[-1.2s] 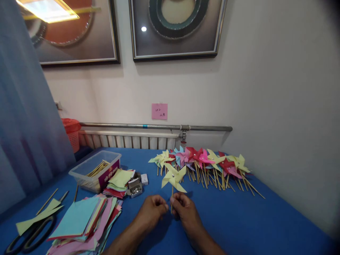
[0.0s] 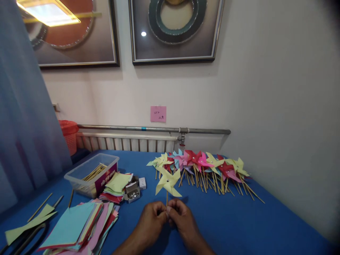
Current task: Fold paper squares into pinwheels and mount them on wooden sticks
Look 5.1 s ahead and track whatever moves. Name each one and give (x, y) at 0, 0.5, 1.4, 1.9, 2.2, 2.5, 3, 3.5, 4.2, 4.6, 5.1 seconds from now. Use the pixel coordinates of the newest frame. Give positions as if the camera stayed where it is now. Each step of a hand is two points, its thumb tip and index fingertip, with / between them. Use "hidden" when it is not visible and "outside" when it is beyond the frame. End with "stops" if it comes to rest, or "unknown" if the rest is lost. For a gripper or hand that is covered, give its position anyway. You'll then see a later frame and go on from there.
left hand: (171, 210)/(168, 219) (171, 211)/(169, 219) (168, 208)/(161, 214) (169, 208)/(162, 216) (167, 210)/(162, 215) (166, 212)/(163, 217) (167, 212)/(163, 216) stops
right hand: (165, 206)/(170, 209) (165, 206)/(169, 209) (174, 197)/(173, 190) (167, 206)/(163, 199) (178, 194)/(179, 183) (178, 193)/(180, 181) (177, 194)/(178, 183) (166, 211)/(162, 194) (179, 192)/(181, 179) (173, 200)/(171, 189) (177, 196)/(176, 184)

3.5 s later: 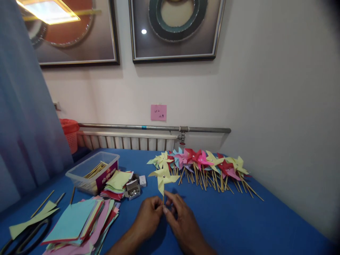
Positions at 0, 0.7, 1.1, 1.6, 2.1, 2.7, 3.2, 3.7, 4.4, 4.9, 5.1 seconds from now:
right hand: (166, 207)/(162, 191) (179, 190)/(181, 177) (172, 197)/(171, 186) (176, 193)/(176, 181) (180, 189)/(182, 176) (171, 201)/(167, 199) (166, 204)/(166, 213) (165, 211)/(165, 216) stops

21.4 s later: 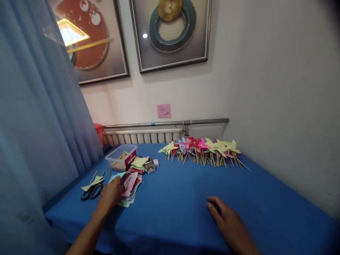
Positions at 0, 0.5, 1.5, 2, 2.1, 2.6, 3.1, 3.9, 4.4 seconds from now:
bunch of colored paper squares with a light blue sheet: (118, 179) (118, 177) (118, 179) (117, 178) (117, 178) (119, 177) (120, 175) (116, 165) (121, 173)
left hand: (119, 183)/(120, 179) (119, 183)/(121, 181) (126, 185)/(124, 186) (127, 186)/(125, 185) (127, 185)/(125, 184) (123, 183)/(124, 183) (117, 182)/(120, 177) (108, 175)/(112, 175) (113, 178)/(113, 176)

